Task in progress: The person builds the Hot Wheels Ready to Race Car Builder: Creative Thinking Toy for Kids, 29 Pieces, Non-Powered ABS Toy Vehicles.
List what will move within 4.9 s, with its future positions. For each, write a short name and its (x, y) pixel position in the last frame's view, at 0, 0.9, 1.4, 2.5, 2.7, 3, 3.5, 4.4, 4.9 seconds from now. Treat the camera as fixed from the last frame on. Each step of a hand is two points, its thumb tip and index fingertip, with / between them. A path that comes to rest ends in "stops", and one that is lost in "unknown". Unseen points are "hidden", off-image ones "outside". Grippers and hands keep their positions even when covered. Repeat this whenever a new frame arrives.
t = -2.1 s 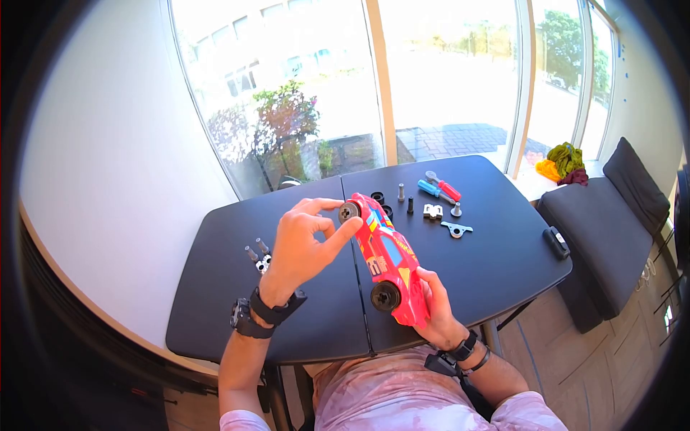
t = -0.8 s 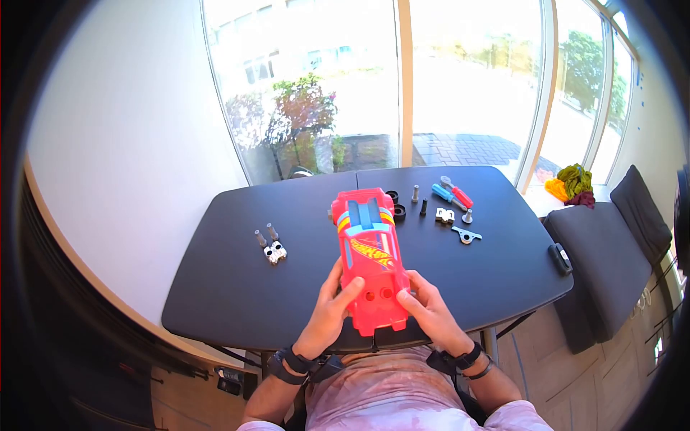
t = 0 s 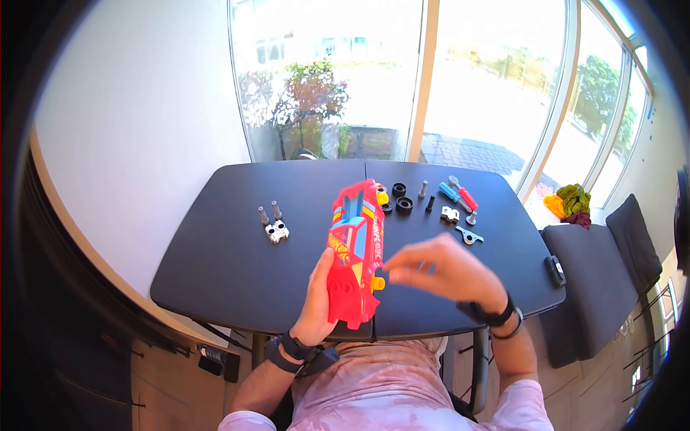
black toy tire: (404, 205) (393, 232) (369, 274) stops
black wheel rim ring: (387, 207) (387, 207) (387, 207) (384, 209) (381, 216) (387, 252) (372, 273) stops
right hand: (396, 276)/(392, 265) (394, 243)/(399, 224) (373, 290)/(392, 279) (388, 218)/(380, 206) (386, 229)/(379, 207) (392, 267)/(385, 235) (368, 285)/(377, 261) (371, 286)/(373, 266) (405, 244)/(414, 249)

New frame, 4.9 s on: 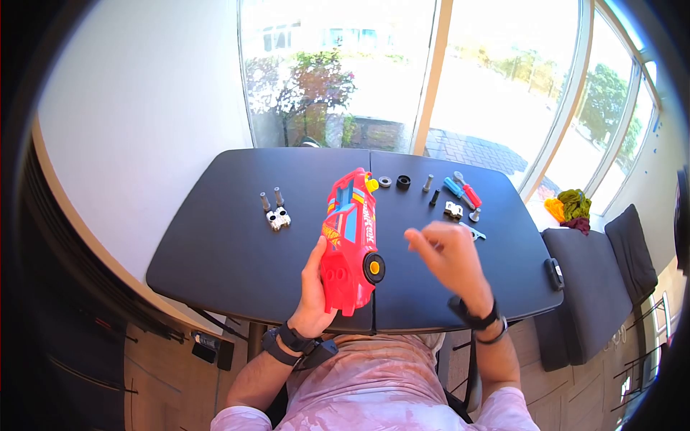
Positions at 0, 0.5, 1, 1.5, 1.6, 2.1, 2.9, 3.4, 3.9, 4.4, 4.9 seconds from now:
black toy screw: (433, 198) (426, 202) (418, 206) (388, 261) (388, 261) (379, 266) (383, 267) stops
right hand: (411, 237)/(419, 243) (434, 198)/(428, 197) (412, 215)/(415, 203) (381, 269)/(401, 266) (381, 269)/(402, 267) (383, 273)/(391, 267) (391, 274)/(393, 266) (385, 276)/(389, 264) (385, 279)/(394, 267) (381, 282)/(391, 271) (395, 254)/(409, 251)

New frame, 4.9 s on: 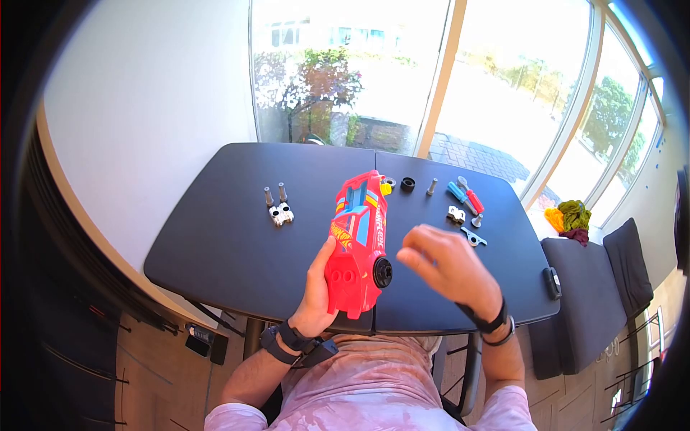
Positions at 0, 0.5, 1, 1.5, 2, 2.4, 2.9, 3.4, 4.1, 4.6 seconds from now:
black toy tire: (408, 184) (406, 184) (401, 180) (389, 185) (384, 187) stops
gray wheel rim ring: (390, 182) (390, 182) (390, 182) (390, 182) (390, 182) (395, 176) (402, 168) (388, 186) stops
right hand: (401, 255)/(415, 253) (411, 189)/(409, 175) (404, 188)/(406, 176) (388, 196)/(393, 177) (399, 175)/(400, 178) (393, 191)/(392, 187) (407, 181)/(403, 159) (396, 198)/(384, 173) (392, 196)/(388, 178) (419, 168)/(420, 168)

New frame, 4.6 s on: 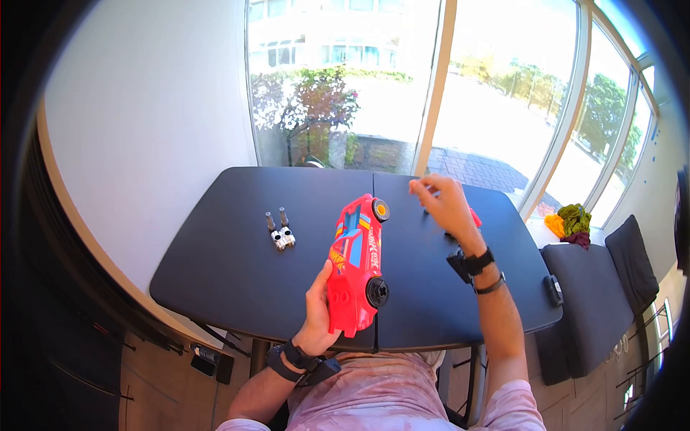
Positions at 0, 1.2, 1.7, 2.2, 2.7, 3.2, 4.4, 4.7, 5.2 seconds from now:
black toy tire: (376, 292) (376, 293) (377, 291) (378, 291) (379, 293) (380, 295) (382, 298) (382, 298) (395, 291)
black wheel rim ring: (378, 292) (378, 293) (379, 291) (380, 291) (381, 292) (382, 295) (385, 298) (385, 298) (397, 291)
black toy screw: (382, 292) (382, 292) (382, 291) (384, 292) (384, 292) (386, 294) (388, 298) (388, 298) (400, 291)
gray toy screw: hidden (392, 197) (386, 205) (387, 208) (388, 210) (388, 211) (393, 213) stops
right hand: (413, 189)/(415, 189) (386, 200)/(401, 197) (397, 210)/(395, 201) (408, 207)/(401, 202) (408, 212)/(399, 202) (395, 214)/(402, 207) stops

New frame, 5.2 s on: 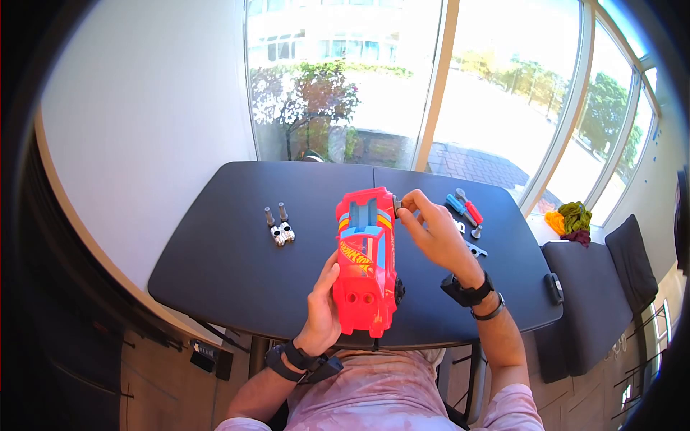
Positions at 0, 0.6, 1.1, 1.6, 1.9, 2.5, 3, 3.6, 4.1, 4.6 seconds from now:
red toy car body: (365, 261) (396, 259) stops
chrome toy engine: (281, 233) (281, 233) (284, 232) (371, 272) (411, 299) (402, 295) (401, 295) (407, 296) (407, 295) (406, 300)
gray toy screw: (282, 211) (282, 211) (282, 211) (282, 211) (282, 211) (282, 211) (319, 237) (412, 296) stops
left hand: (333, 262)/(350, 247) (368, 273)/(364, 242) (284, 232)/(277, 229) (359, 272)/(356, 262) (404, 307)/(401, 296) (363, 248)/(362, 236) (292, 208)/(295, 206) (408, 300)/(409, 285) (416, 312)/(415, 301) (411, 310)/(427, 287)
right hand: (401, 214)/(406, 209) (423, 265)/(406, 253) (431, 263)/(411, 255) (429, 264)/(411, 256) (427, 268)/(409, 259) stops

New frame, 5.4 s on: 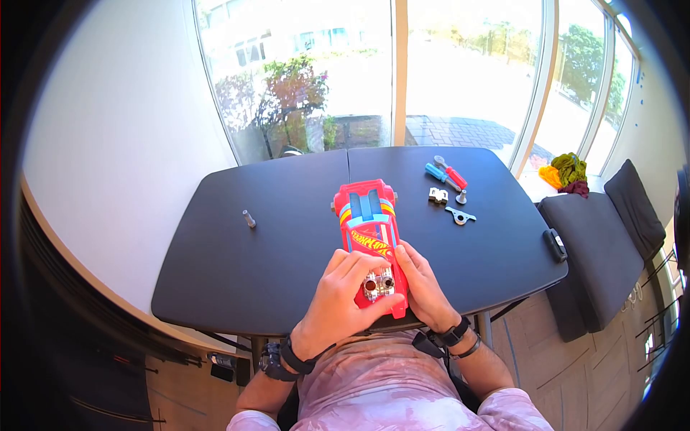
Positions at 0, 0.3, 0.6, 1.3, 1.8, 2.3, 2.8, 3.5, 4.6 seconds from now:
gray toy screw: (249, 219) (249, 219) (249, 219) (249, 219) (249, 219) (249, 219) (287, 244) (365, 289) (369, 286)
left hand: (391, 291)/(391, 264) (393, 291)/(383, 249) (392, 294)/(378, 244) (391, 292)/(380, 269) (389, 294)/(386, 274) (338, 249)/(338, 224) (244, 223)/(250, 218) (371, 295)/(365, 280) (370, 295)/(374, 271)

